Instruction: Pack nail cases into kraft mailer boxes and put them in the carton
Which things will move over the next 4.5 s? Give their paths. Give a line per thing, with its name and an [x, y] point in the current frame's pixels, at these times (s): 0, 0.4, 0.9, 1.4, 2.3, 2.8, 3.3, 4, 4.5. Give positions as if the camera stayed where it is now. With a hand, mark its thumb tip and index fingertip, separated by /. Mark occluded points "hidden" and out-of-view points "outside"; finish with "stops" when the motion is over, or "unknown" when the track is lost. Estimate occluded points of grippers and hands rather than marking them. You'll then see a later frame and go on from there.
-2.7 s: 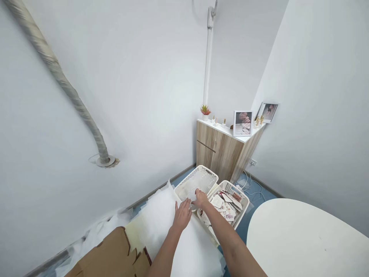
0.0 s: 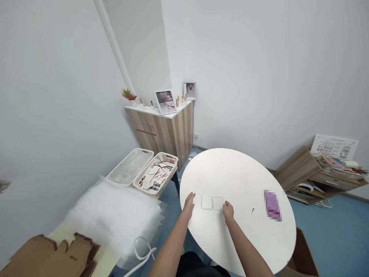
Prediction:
card of dark press-on nails: hidden hidden hidden hidden [159, 168] [195, 191] [207, 201] [207, 206] hidden
left hand: [194, 193]/[193, 192] [159, 195]/[158, 187] [156, 193]/[152, 184] [157, 194]/[153, 184] [158, 189]/[150, 179] [194, 196]/[194, 186] [205, 205]/[207, 196] [202, 209]/[203, 197] [200, 223]/[207, 208]
right hand: [221, 202]/[222, 200] [189, 186]/[190, 178] [164, 175]/[166, 171] [162, 172]/[163, 170] [162, 167]/[160, 168] [200, 185]/[197, 186] [227, 207]/[225, 205] [218, 201]/[215, 199] [209, 220]/[207, 208]

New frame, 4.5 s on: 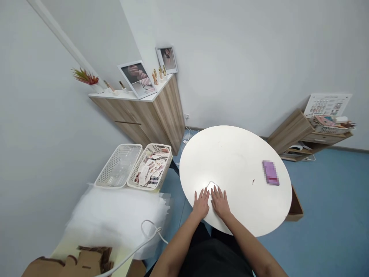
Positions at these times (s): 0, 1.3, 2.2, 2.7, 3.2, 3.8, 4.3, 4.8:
clear plastic nail case: [211, 189] [218, 180] [218, 180] hidden hidden [214, 175] [235, 171] [234, 178]
card of dark press-on nails: hidden [218, 180] [218, 180] hidden hidden [214, 175] [223, 177] [234, 180]
white foam wrapping sheet: hidden [127, 216] [113, 228] [163, 184] [203, 181] [202, 176] [217, 174] [227, 175]
left hand: [206, 204]/[211, 190] [140, 240]/[139, 228] [115, 227]/[119, 227] [175, 197]/[179, 196] [200, 201]/[205, 201] [192, 202]/[198, 197] [206, 195]/[211, 195] [218, 198]/[222, 201]
right hand: [214, 200]/[210, 189] [171, 206]/[165, 198] [142, 206]/[134, 207] [195, 174]/[190, 174] [228, 183]/[222, 181] [216, 182]/[216, 172] [237, 176]/[238, 169] [238, 185]/[236, 175]

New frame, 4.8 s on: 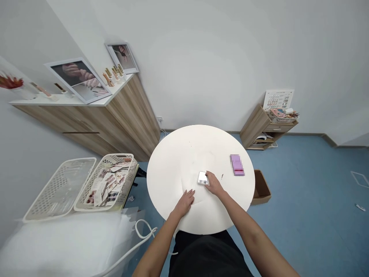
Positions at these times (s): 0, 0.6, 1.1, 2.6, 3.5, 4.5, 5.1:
clear plastic nail case: [203, 178] [191, 189] [190, 189] [190, 189] hidden hidden hidden
card of dark press-on nails: [203, 180] [191, 189] hidden hidden hidden hidden hidden
white foam wrapping sheet: [194, 177] [187, 182] [187, 182] [188, 181] [190, 181] [188, 184] [191, 183]
left hand: [189, 202]/[193, 204] [180, 207]/[187, 206] [180, 208]/[187, 205] [179, 192]/[183, 184] [187, 194]/[191, 183] [185, 185]/[186, 183] [188, 193]/[193, 185]
right hand: [208, 184]/[204, 175] [199, 191]/[189, 183] [193, 194]/[191, 185] [199, 185]/[199, 186] [195, 194]/[191, 188] [196, 184]/[195, 180] [204, 184]/[210, 181]

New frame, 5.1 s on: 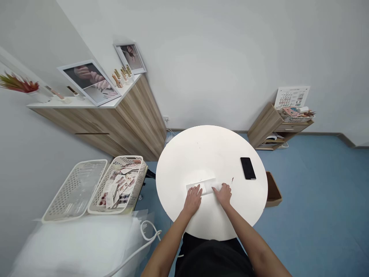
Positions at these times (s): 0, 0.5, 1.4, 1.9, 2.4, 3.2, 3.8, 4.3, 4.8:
white foam wrapping sheet: [202, 187] [198, 185] [195, 185] [199, 181] [198, 178] [199, 174] [196, 174] [197, 177] [201, 186]
left hand: [198, 196]/[203, 188] [199, 203]/[202, 190] [192, 192]/[192, 194] [197, 195]/[201, 194] [197, 198]/[202, 188] [195, 176]/[197, 172] [196, 189]/[196, 179] [198, 190]/[198, 180] [177, 221]/[174, 211]
right hand: [214, 187]/[220, 184] [208, 190]/[206, 187] [202, 205]/[197, 198] [206, 200]/[198, 198] [203, 189]/[195, 183] [205, 185]/[201, 176] [201, 190]/[196, 178] [202, 189]/[197, 179] [194, 192]/[187, 185]

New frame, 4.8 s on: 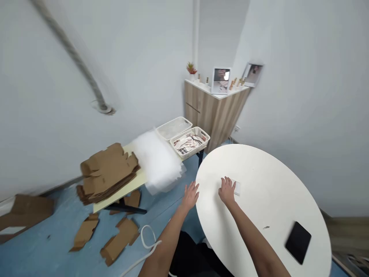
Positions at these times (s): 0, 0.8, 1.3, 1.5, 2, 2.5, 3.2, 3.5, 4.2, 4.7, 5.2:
kraft mailer box: [108, 167] [94, 172] [92, 168] [91, 168] [74, 158] [136, 148] [237, 198] [239, 198] [237, 192] [230, 190] [224, 185]
left hand: [197, 191]/[199, 184] [108, 195]/[112, 187] [105, 187]/[108, 188] [102, 190]/[106, 190] [83, 176]/[92, 174] [131, 167]/[142, 162] [216, 208]/[221, 210] [214, 207]/[219, 209] [222, 215]/[230, 208] [219, 211]/[226, 209] [217, 203]/[226, 197]
right hand: [222, 189]/[221, 179] [121, 185]/[119, 179] [120, 182]/[121, 180] [122, 179]/[120, 179] [108, 165]/[103, 167] [157, 159]/[150, 153] [240, 230]/[236, 226] [237, 225]/[234, 224] [231, 216]/[228, 216] [241, 203]/[240, 201] [232, 195]/[230, 196]

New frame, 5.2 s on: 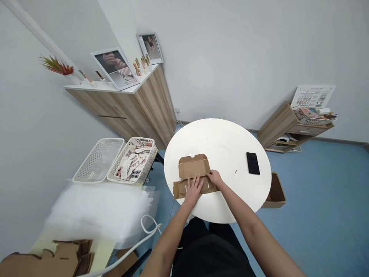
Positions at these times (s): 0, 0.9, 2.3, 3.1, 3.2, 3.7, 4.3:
kraft mailer box: [194, 176] [193, 180] [193, 180] [192, 181] [192, 181] [192, 183] [205, 181]
left hand: [201, 191]/[204, 180] [201, 193]/[195, 177] [201, 194]/[193, 178] stops
right hand: [207, 174]/[206, 175] [209, 179]/[207, 181] [211, 180]/[210, 182] [208, 177]/[208, 181] [206, 180]/[208, 181] [208, 180]/[209, 180] [223, 185]/[222, 185]

